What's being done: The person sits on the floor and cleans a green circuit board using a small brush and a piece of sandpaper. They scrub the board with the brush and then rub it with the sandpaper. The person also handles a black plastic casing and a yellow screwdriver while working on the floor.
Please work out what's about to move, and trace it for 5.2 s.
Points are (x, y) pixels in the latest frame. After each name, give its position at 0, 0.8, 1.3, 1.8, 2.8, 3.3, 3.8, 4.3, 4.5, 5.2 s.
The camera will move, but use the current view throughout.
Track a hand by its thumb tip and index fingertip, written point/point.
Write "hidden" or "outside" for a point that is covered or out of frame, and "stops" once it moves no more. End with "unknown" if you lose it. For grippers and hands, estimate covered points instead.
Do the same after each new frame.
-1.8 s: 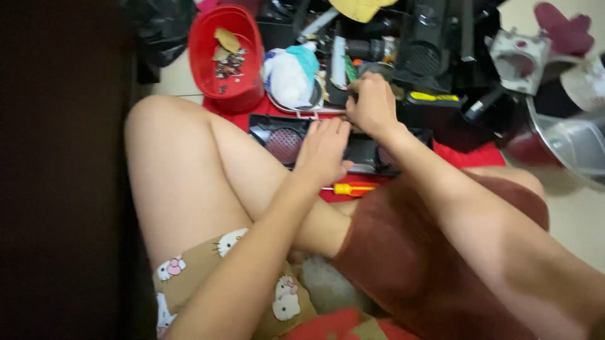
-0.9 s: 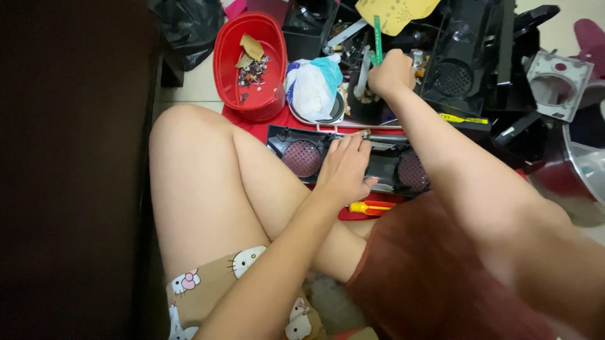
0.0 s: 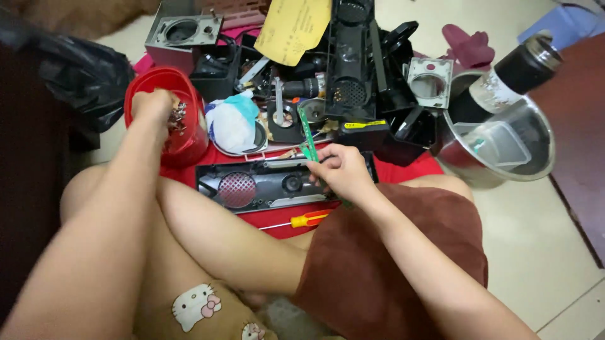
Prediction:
narrow green circuit board with tan back: (317, 165) (329, 177) (341, 190) (347, 209) (353, 220) (324, 194) (339, 194) (339, 194) (339, 204) (341, 200)
long green circuit board strip: (307, 137) (320, 142) (359, 150) (366, 177) (391, 200) (405, 263) (393, 266) stops
small piece of yellow sandpaper: hidden (169, 97) (311, 169) (336, 205) (363, 228) (367, 204) (371, 180) (360, 199) stops
left hand: (168, 97)/(164, 100) (158, 102)/(166, 102) (306, 176)/(300, 165) (333, 218)/(332, 194) (347, 196)/(352, 204) (319, 194)/(330, 188) (337, 200)/(344, 198) (333, 200)/(337, 194) (336, 205)/(340, 199) (338, 199)/(342, 195)
right hand: (309, 168)/(313, 163) (321, 171)/(321, 172) (336, 169)/(338, 169) (340, 191)/(341, 195) (365, 208)/(363, 208) (408, 273)/(416, 275) (372, 179)/(368, 165) (355, 204)/(354, 188) (347, 198)/(351, 188) (341, 195)/(346, 189)

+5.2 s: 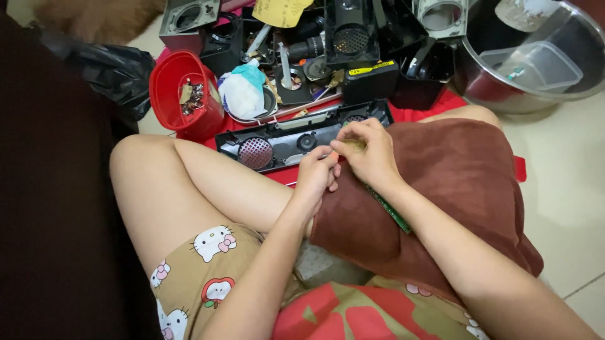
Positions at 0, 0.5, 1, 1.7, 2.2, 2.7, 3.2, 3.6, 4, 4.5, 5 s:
narrow green circuit board with tan back: (336, 153) (336, 149) (338, 152) (337, 153) (332, 153) (341, 153) (322, 145) (328, 143) (334, 146) (334, 152) (338, 149)
small piece of yellow sandpaper: (354, 144) (351, 143) hidden hidden hidden (378, 125) (352, 135) (334, 142) (336, 145) (338, 149) (341, 136)
left hand: (333, 153)/(339, 149) (334, 155)/(342, 154) (335, 159)/(343, 158) (331, 155)/(344, 157) (318, 142)/(340, 154) (326, 143)/(346, 156) (327, 154)/(332, 155) (324, 151)/(337, 157) (330, 156)/(340, 159) (329, 155)/(341, 159) (333, 153)/(344, 161)
right hand: (336, 148)/(339, 141) (343, 140)/(345, 135) (338, 138)/(344, 131) (337, 141)/(343, 135) (329, 151)/(332, 141) (360, 114)/(364, 116) (329, 148)/(330, 136) (335, 138)/(337, 129) (328, 150)/(326, 142) (336, 143)/(335, 133) (339, 135)/(347, 117)

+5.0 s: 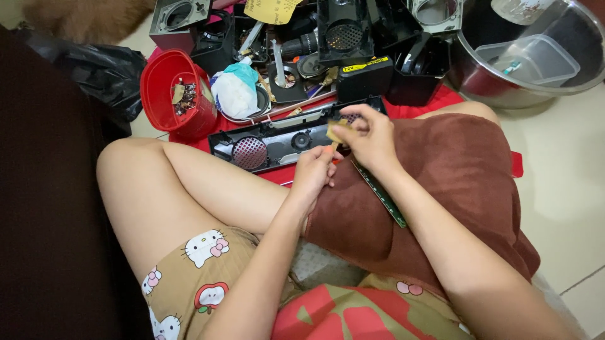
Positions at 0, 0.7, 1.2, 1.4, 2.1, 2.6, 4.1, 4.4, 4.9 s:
narrow green circuit board with tan back: (335, 144) (335, 144) (333, 144) (333, 146) (328, 137) (322, 141) stops
small piece of yellow sandpaper: (337, 131) (336, 135) (333, 136) (335, 134) (335, 131) (325, 146) (316, 149) (316, 149) (326, 136)
left hand: (329, 149)/(341, 156) (334, 151)/(342, 158) (323, 142)/(338, 156) (321, 140)/(338, 155) (322, 145)/(332, 141) (304, 136)/(323, 143) (296, 136)/(319, 143) stops
right hand: (335, 131)/(342, 112) (332, 135)/(339, 118) (333, 135)/(340, 113) (334, 134)/(340, 116) (337, 130)/(341, 126) (329, 144)/(328, 137) (322, 154)/(322, 146) (321, 153)/(320, 144) (331, 135)/(332, 129)

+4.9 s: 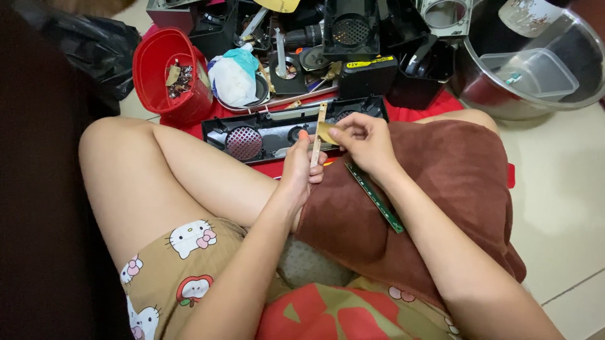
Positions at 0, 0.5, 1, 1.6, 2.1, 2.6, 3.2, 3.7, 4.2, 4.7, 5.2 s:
narrow green circuit board with tan back: (319, 135) (318, 135) (316, 136) (322, 135) (317, 137) (315, 138) (305, 145) (297, 142) stops
small piece of yellow sandpaper: (327, 133) (321, 143) (323, 139) (324, 140) (317, 148) (318, 151) (314, 158) (312, 172) (318, 162) (322, 154) (315, 162)
left hand: (299, 129)/(320, 138) (299, 129)/(317, 138) (298, 128)/(317, 137) (298, 128)/(319, 140) (296, 133)/(320, 142) (297, 130)/(320, 137) (295, 132)/(316, 134) (286, 134)/(302, 131) (296, 131)/(304, 128) stops
right hand: (332, 133)/(334, 127) (326, 144)/(326, 137) (326, 139)/(328, 134) (325, 140)/(328, 132) (319, 150)/(321, 143) (321, 151)/(323, 144) (317, 161)/(318, 153) (318, 174)/(315, 164) (318, 164)/(321, 156) (317, 154)/(320, 147) (316, 162)/(317, 156)

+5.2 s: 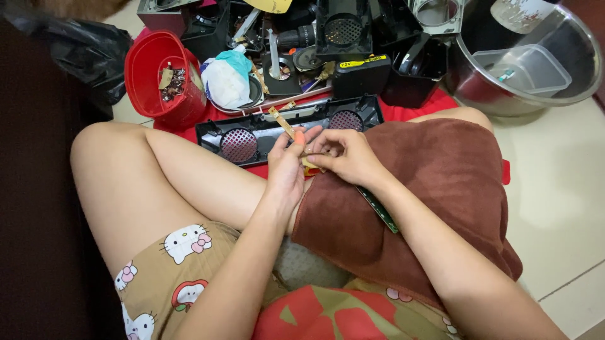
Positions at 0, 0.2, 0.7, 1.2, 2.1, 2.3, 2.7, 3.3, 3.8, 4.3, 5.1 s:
narrow green circuit board with tan back: (294, 137) (290, 137) (264, 134) (290, 133) (287, 132) (288, 138) stops
small piece of yellow sandpaper: (310, 161) (312, 157) (314, 164) (325, 147) (321, 150) (326, 145) (331, 139) (325, 145) (330, 139) stops
left hand: (295, 131)/(300, 128) (290, 129)/(293, 126) (257, 126)/(261, 121) (282, 123)/(291, 120) (295, 127)/(289, 124) (301, 132)/(290, 128) (303, 133)/(293, 126) (303, 134)/(296, 122) stops
right hand: (311, 161)/(313, 155) (312, 160)/(315, 153) (314, 164)/(315, 157) (318, 144)/(318, 133) (314, 147)/(315, 138) (319, 141)/(320, 131) (327, 130)/(331, 123) (318, 139)/(319, 131) (326, 129)/(329, 122) stops

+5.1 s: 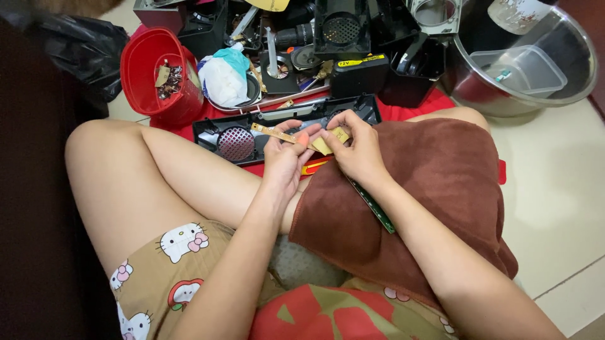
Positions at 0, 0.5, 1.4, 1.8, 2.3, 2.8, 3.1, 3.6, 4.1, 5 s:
narrow green circuit board with tan back: (289, 138) (288, 138) (292, 137) (287, 137) (288, 138) (292, 140) (298, 141) (318, 138) (328, 140) (318, 152)
small piece of yellow sandpaper: (330, 141) (330, 140) (329, 140) (326, 144) (328, 140) (330, 139) (333, 136) (334, 135) (345, 125) (342, 134)
left hand: (303, 134)/(295, 123) (302, 133)/(295, 123) (309, 134)/(301, 123) (300, 133)/(294, 123) (303, 134)/(297, 124) (304, 134)/(298, 124) (306, 137)/(301, 129) (303, 126)/(324, 155) (326, 139)/(325, 149) (194, 117)/(183, 107)
right hand: (324, 131)/(328, 126) (326, 131)/(328, 124) (323, 132)/(326, 126) (320, 138)/(322, 130) (322, 133)/(326, 126) (326, 130)/(329, 123) (329, 127)/(332, 122) (327, 135)/(331, 125) (346, 121)/(355, 116) (342, 132)/(348, 126)

